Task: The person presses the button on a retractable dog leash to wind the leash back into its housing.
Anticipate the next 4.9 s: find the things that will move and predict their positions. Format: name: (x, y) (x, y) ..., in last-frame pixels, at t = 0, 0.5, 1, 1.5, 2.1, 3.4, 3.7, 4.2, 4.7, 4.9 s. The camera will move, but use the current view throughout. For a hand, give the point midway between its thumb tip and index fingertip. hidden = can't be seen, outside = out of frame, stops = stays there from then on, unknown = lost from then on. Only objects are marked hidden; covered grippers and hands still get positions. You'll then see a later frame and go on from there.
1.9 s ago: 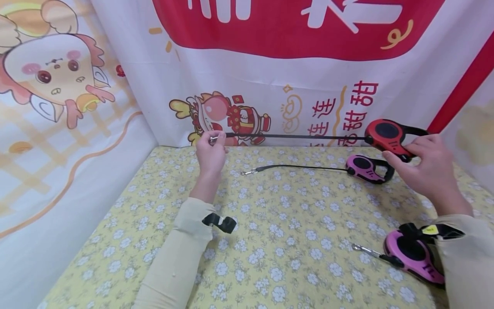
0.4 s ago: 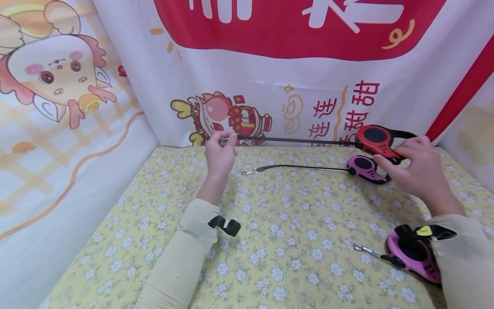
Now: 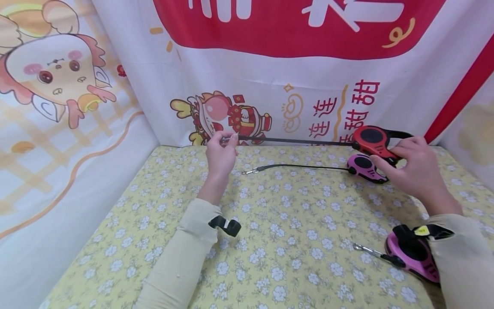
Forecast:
red retractable dog leash: (375, 142) (371, 145) (363, 148) (359, 150) (357, 152) (354, 155) (350, 156) stops
left hand: (233, 135) (235, 135) (240, 137) (242, 138) (244, 139) (248, 142) (250, 143) stops
right hand: (374, 158) (371, 160) (364, 164) (359, 169) (358, 169) (354, 169) (351, 170) stops

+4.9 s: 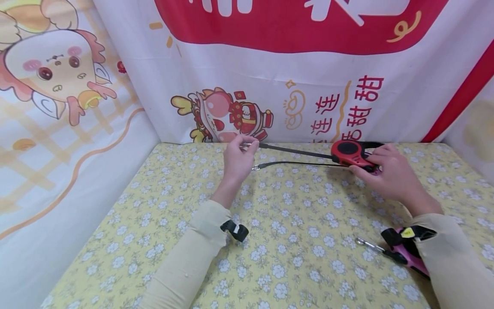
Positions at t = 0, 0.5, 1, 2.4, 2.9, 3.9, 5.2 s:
red retractable dog leash: (352, 154) (353, 154) (350, 155) (345, 160) (346, 158) (344, 161) (345, 155)
left hand: (253, 141) (255, 142) (257, 143) (268, 152) (270, 154) (273, 159) (279, 160)

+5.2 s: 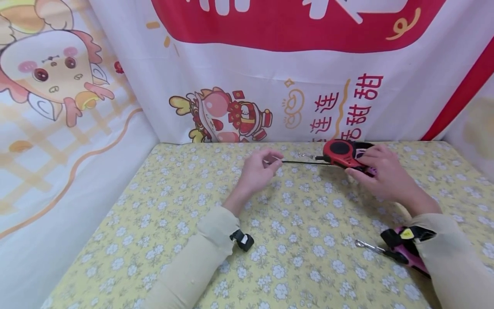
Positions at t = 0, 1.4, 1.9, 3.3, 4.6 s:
red retractable dog leash: (344, 154) (389, 195) (392, 198) stops
pink retractable dog leash: (366, 165) (366, 165) (366, 165) (364, 160) (383, 138)
left hand: (278, 160) (349, 191) (280, 158) (249, 172) (228, 135)
right hand: (346, 168) (395, 211) (389, 176) (362, 168) (384, 154)

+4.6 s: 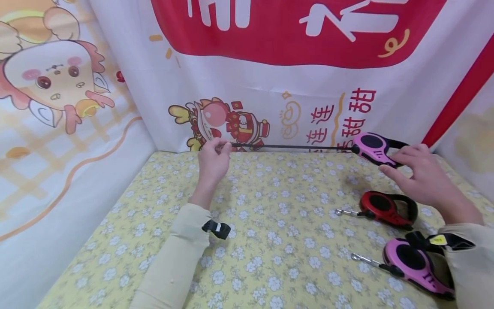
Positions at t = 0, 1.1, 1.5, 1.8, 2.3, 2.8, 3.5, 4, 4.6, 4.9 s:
pink retractable dog leash: (377, 149) (383, 147) (381, 147) (378, 149) (374, 151) (372, 151) (368, 152) (367, 153) (364, 154) (363, 155)
left hand: (226, 143) (223, 142) (227, 143) (230, 144) (232, 145) (235, 147) (237, 148) (240, 149) stops
right hand: (378, 164) (386, 162) (384, 162) (381, 163) (377, 166) (376, 166) (372, 167) (371, 168) stops

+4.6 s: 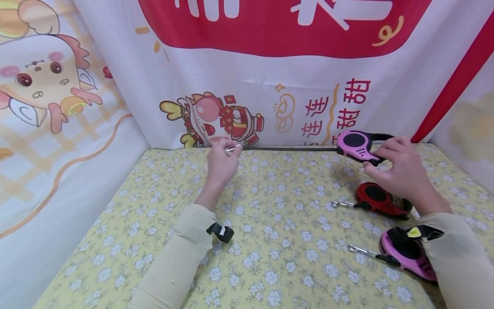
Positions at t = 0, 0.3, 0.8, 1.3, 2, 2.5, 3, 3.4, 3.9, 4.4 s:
pink retractable dog leash: (360, 147) (358, 148) (355, 149) (354, 150) (352, 151) (351, 152) (349, 154) (349, 154) (347, 155) (345, 156)
left hand: (235, 145) (237, 146) (239, 148) (241, 149) (244, 151) (246, 152) (250, 154) (250, 155) (251, 157) (253, 159)
right hand: (364, 162) (363, 162) (361, 163) (359, 164) (357, 164) (356, 165) (355, 166) (354, 166) (353, 167) (350, 168)

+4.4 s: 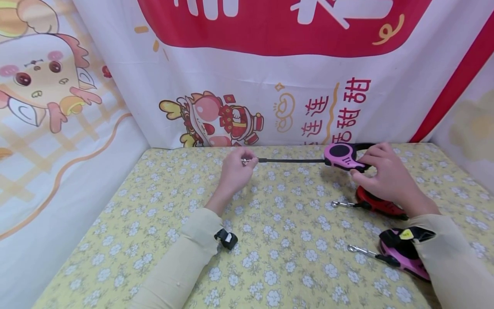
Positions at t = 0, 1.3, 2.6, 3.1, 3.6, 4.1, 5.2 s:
pink retractable dog leash: (345, 156) (342, 160) (337, 165) stops
left hand: (253, 158) (257, 162) (260, 165) stops
right hand: (350, 168) (345, 170) (340, 174) stops

